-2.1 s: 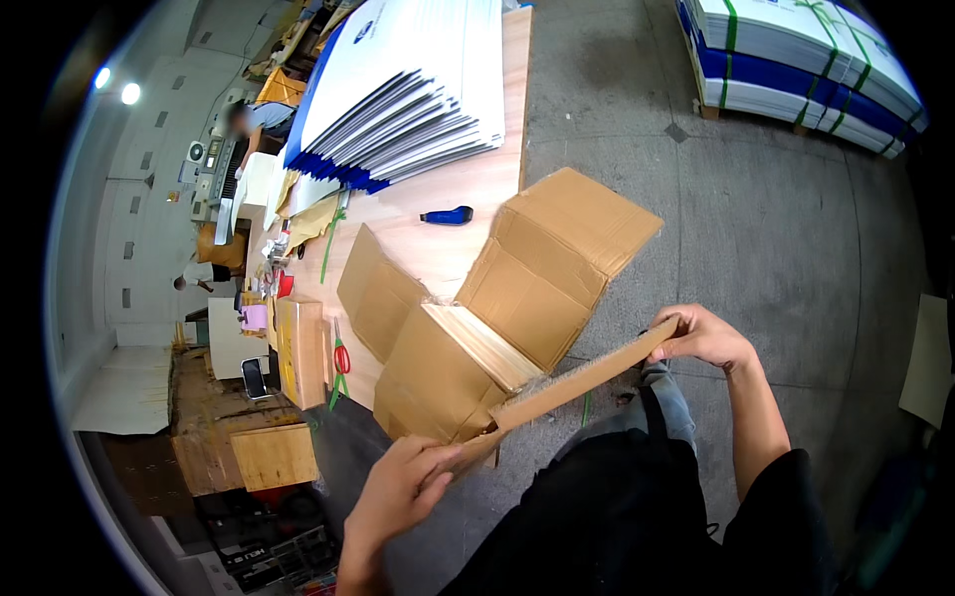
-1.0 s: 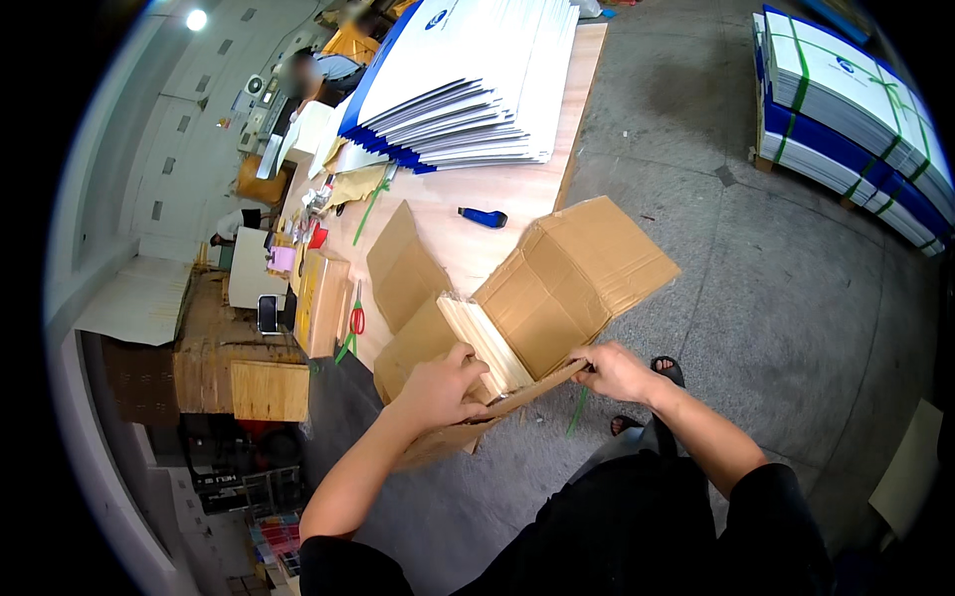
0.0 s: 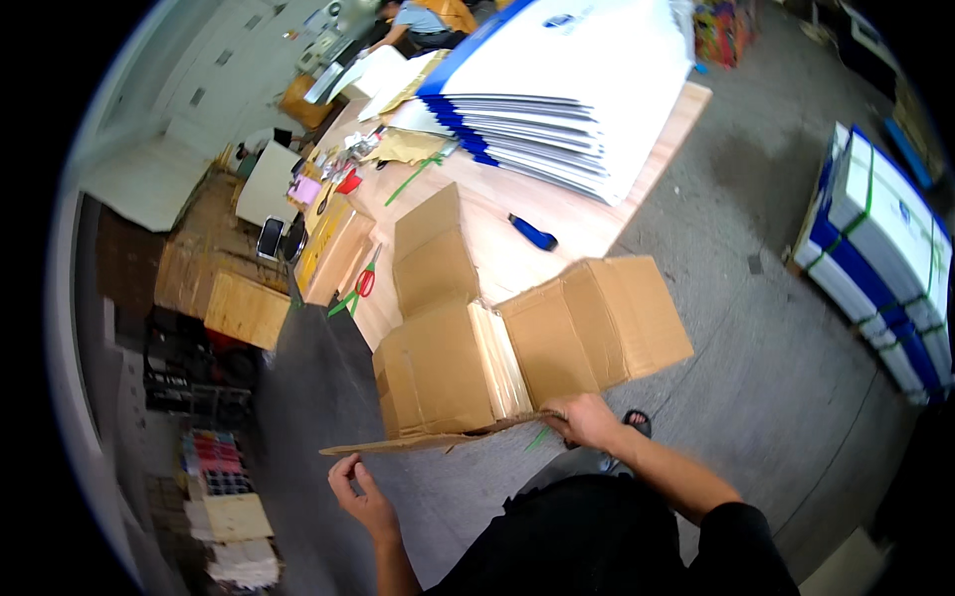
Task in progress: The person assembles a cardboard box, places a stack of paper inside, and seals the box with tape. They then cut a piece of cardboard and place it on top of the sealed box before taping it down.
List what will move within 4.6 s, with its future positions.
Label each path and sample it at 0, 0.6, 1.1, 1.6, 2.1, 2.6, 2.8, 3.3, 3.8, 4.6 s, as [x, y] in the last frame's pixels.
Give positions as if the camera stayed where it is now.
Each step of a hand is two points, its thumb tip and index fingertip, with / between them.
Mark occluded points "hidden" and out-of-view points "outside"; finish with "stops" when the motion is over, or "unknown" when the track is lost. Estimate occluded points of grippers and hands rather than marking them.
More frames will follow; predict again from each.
brown cardboard box: [470, 355] [456, 370] [460, 366] [450, 374] [437, 372] [443, 345] [445, 359] [455, 349] [488, 352] [420, 348]
blue utility knife: [534, 232] [534, 232] [534, 232] [534, 232] [534, 232] [534, 232] [534, 232] [540, 236] [564, 252] [368, 309]
left hand: [355, 466]/[354, 457] [381, 446]/[386, 432] [382, 439]/[403, 433] [401, 434]/[405, 432] [414, 407]/[409, 417] [425, 405]/[424, 402] [442, 368]/[409, 338] [447, 379]/[434, 347] [396, 231]/[409, 232] [346, 239]/[351, 249]
right hand: [546, 420]/[550, 415] [596, 389]/[593, 375] [477, 341]/[492, 327] [440, 371]/[456, 326] [426, 333]/[433, 304] [433, 371]/[447, 321] [445, 366]/[457, 328] [539, 254]/[555, 230] [563, 242]/[560, 241] [399, 310]/[383, 288]

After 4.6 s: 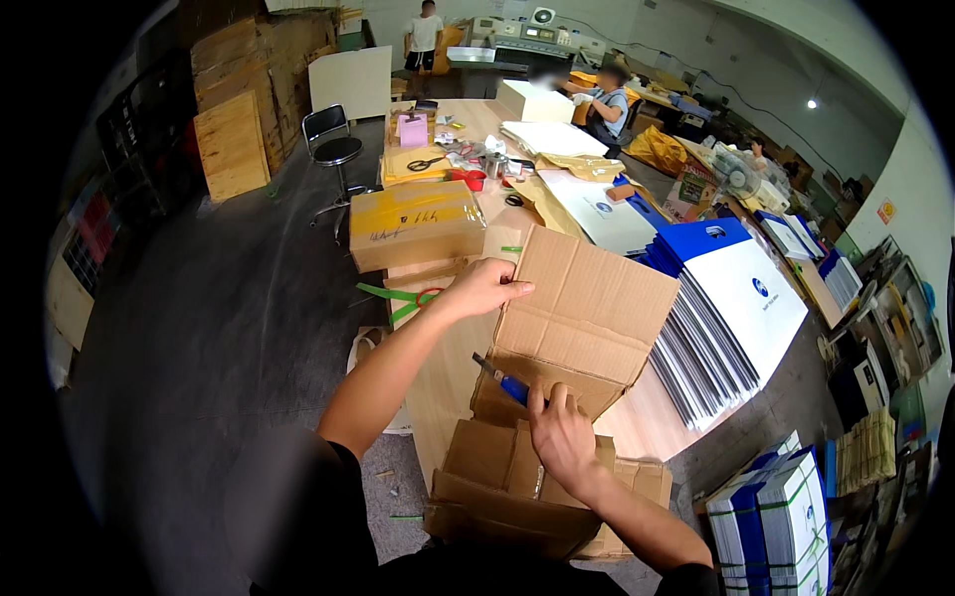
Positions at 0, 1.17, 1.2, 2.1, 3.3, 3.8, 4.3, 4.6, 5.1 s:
brown cardboard box: [522, 454] [516, 453] [518, 457] [548, 447] [518, 463] [532, 466] [546, 470] stops
blue utility knife: [510, 386] [532, 365] [529, 358] [488, 319] [518, 352] [572, 374] [692, 453] [611, 428] [621, 426]
rectangular cardboard piece: hidden hidden hidden hidden hidden [573, 303] [514, 247] [539, 224] [591, 369]
left hand: [529, 287]/[510, 294] [528, 268]/[529, 264] [528, 269]/[528, 264] [493, 263]/[496, 252] [509, 279]/[487, 269] [496, 279]/[486, 268] [438, 227]/[439, 213] [461, 224]/[460, 218] [529, 337]/[531, 325]
right hand: [542, 413]/[544, 382] [546, 401]/[557, 370] [544, 395]/[556, 365] [484, 359]/[506, 327] [551, 383]/[559, 358] [603, 404]/[608, 378] [685, 456]/[695, 462] [608, 431]/[618, 438] [661, 403]/[640, 388]

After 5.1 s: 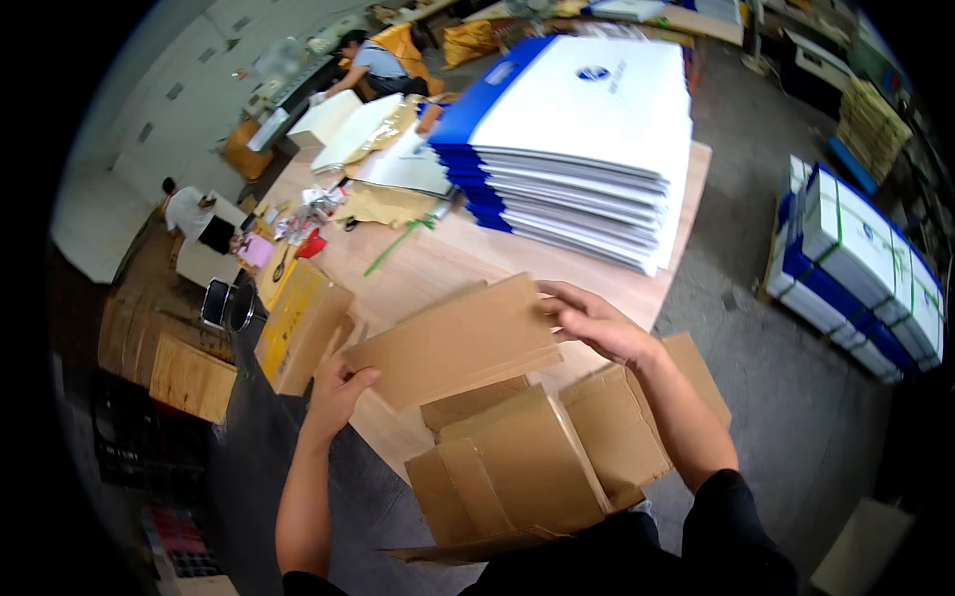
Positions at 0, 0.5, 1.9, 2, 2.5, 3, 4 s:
brown cardboard box: [507, 462] [533, 450] [521, 449] [519, 453] [521, 446] [511, 461] [494, 473]
rectangular cardboard piece: [452, 341] [615, 367] [571, 408] [569, 408] [571, 403] [591, 388] [580, 380]
left hand: [375, 367]/[376, 350] [510, 417]/[515, 404] [512, 418]/[514, 414] [510, 418]/[510, 418] [513, 401]/[504, 417] [535, 399]/[536, 407] [502, 456]/[488, 425]
right hand: [553, 312]/[536, 302] [676, 352]/[665, 347] [605, 398]/[583, 387] [604, 398]/[582, 388] [600, 399]/[576, 389] [616, 382]/[593, 364] [516, 439]/[539, 418]

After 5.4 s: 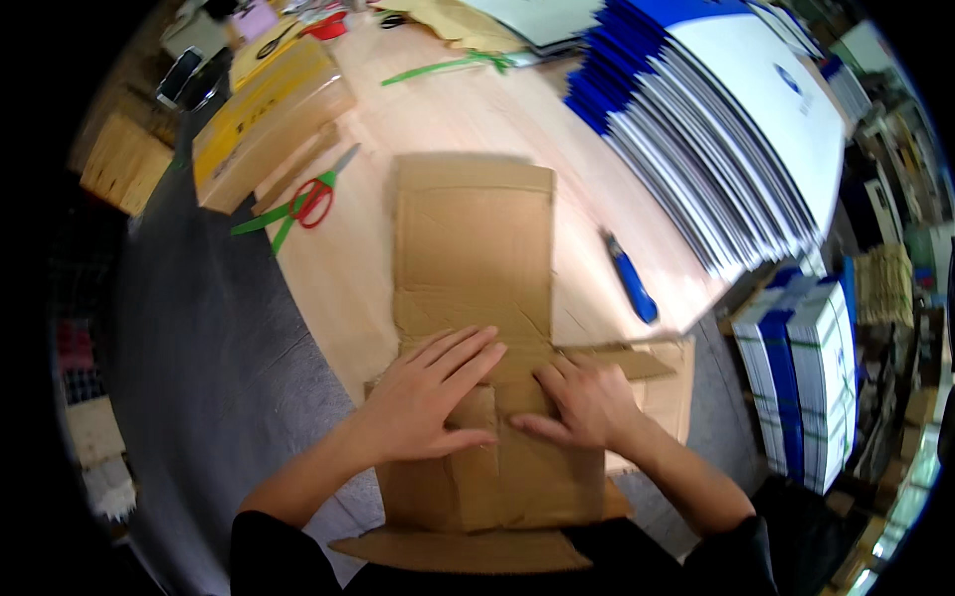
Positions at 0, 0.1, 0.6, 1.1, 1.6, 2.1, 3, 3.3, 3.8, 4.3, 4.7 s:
brown cardboard box: [492, 432] [495, 443] [521, 411] [500, 410] [506, 412] [497, 411] [502, 404] [491, 417] stops
blue utility knife: [630, 277] [630, 277] [630, 277] [630, 277] [630, 277] [630, 277] [630, 277] [630, 277] [630, 277] [644, 246] [567, 213]
rectangular cardboard piece: [624, 361] [624, 361] [603, 353] [570, 351] [567, 351] [579, 358] [611, 361] [619, 308] [523, 247] [379, 297] [341, 303]
left hand: [495, 426]/[494, 341] [518, 429]/[519, 353] [505, 418]/[507, 354] [483, 413]/[491, 348] [511, 401]/[505, 348] [537, 378]/[513, 359] [553, 342]/[529, 345] [494, 279]/[480, 246] [423, 295]/[428, 257] [293, 338]/[325, 317] [277, 363]/[256, 303]
right hand: [520, 416]/[552, 383] [520, 407]/[546, 373] [625, 358]/[615, 342] [585, 355]/[569, 343] [580, 362]/[563, 346] [596, 362]/[582, 348] [609, 366]/[597, 355] [663, 293]/[653, 281] [654, 254]/[648, 244] [650, 264]/[644, 260] [534, 273]/[539, 236]

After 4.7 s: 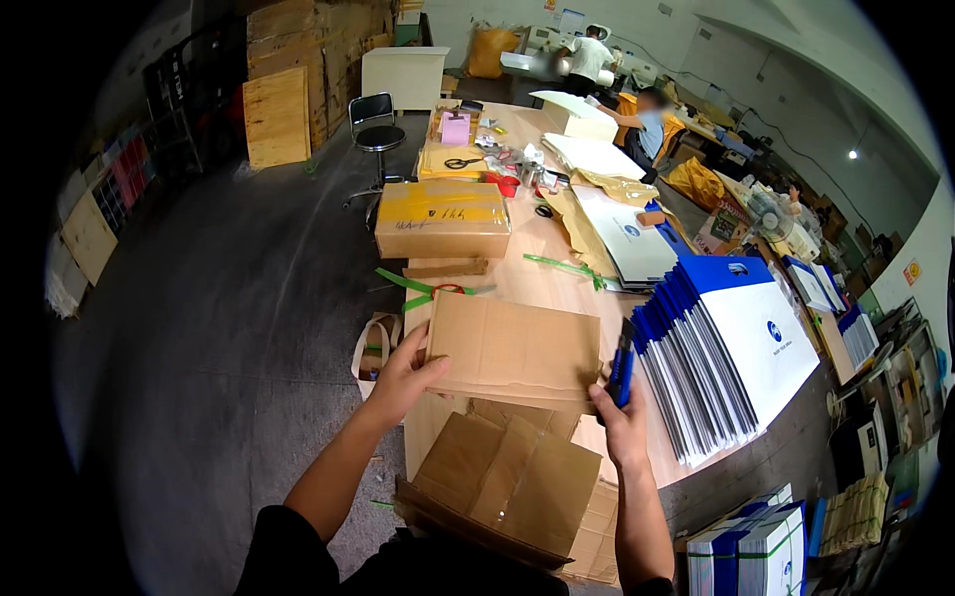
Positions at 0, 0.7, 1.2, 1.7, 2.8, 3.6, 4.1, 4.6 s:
blue utility knife: [621, 367] [596, 371] [617, 373] [526, 380] [511, 381] [536, 370] [569, 388] [605, 427]
rectangular cardboard piece: [513, 352] [500, 360] [515, 397] [509, 381] [503, 385] [492, 368] [477, 362] [481, 360]
left hand: [446, 357]/[447, 323] [461, 334]/[460, 315] [464, 375]/[474, 362] [480, 368]/[479, 367] [475, 372]/[465, 371] [457, 351]/[456, 343] [426, 346]/[426, 345] [421, 327]/[429, 325]
right hand: [594, 390]/[601, 377] [582, 393]/[587, 383] [612, 393]/[624, 380] [540, 407]/[561, 380] [522, 399]/[541, 399] [556, 395]/[568, 394] [575, 409]/[590, 413] [597, 434]/[610, 440]

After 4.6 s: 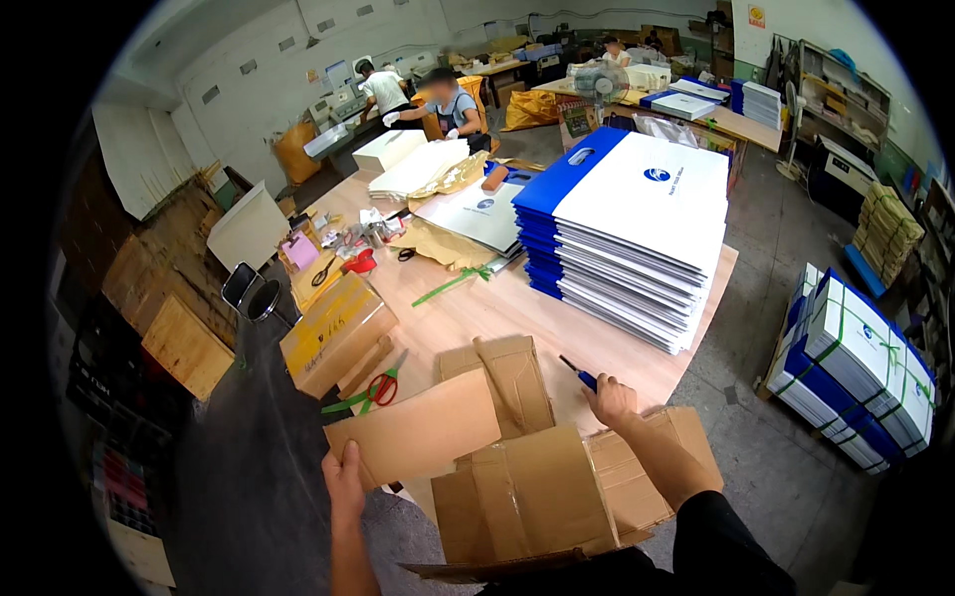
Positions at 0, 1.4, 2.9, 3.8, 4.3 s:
brown cardboard box: [522, 484] [541, 495] [536, 508] [563, 501] [558, 501]
blue utility knife: [586, 378] [608, 382] stops
rectangular cardboard piece: [415, 428] [576, 453] hidden [594, 442] [585, 452]
left hand: [349, 442]/[358, 434] [497, 460]/[493, 447] [569, 458]/[562, 458] [543, 468]/[540, 454] [537, 478]/[530, 456]
right hand: [584, 391]/[601, 384] [587, 453]/[576, 448] [556, 449]/[576, 441] [609, 413]/[591, 438] [596, 433]/[574, 449]

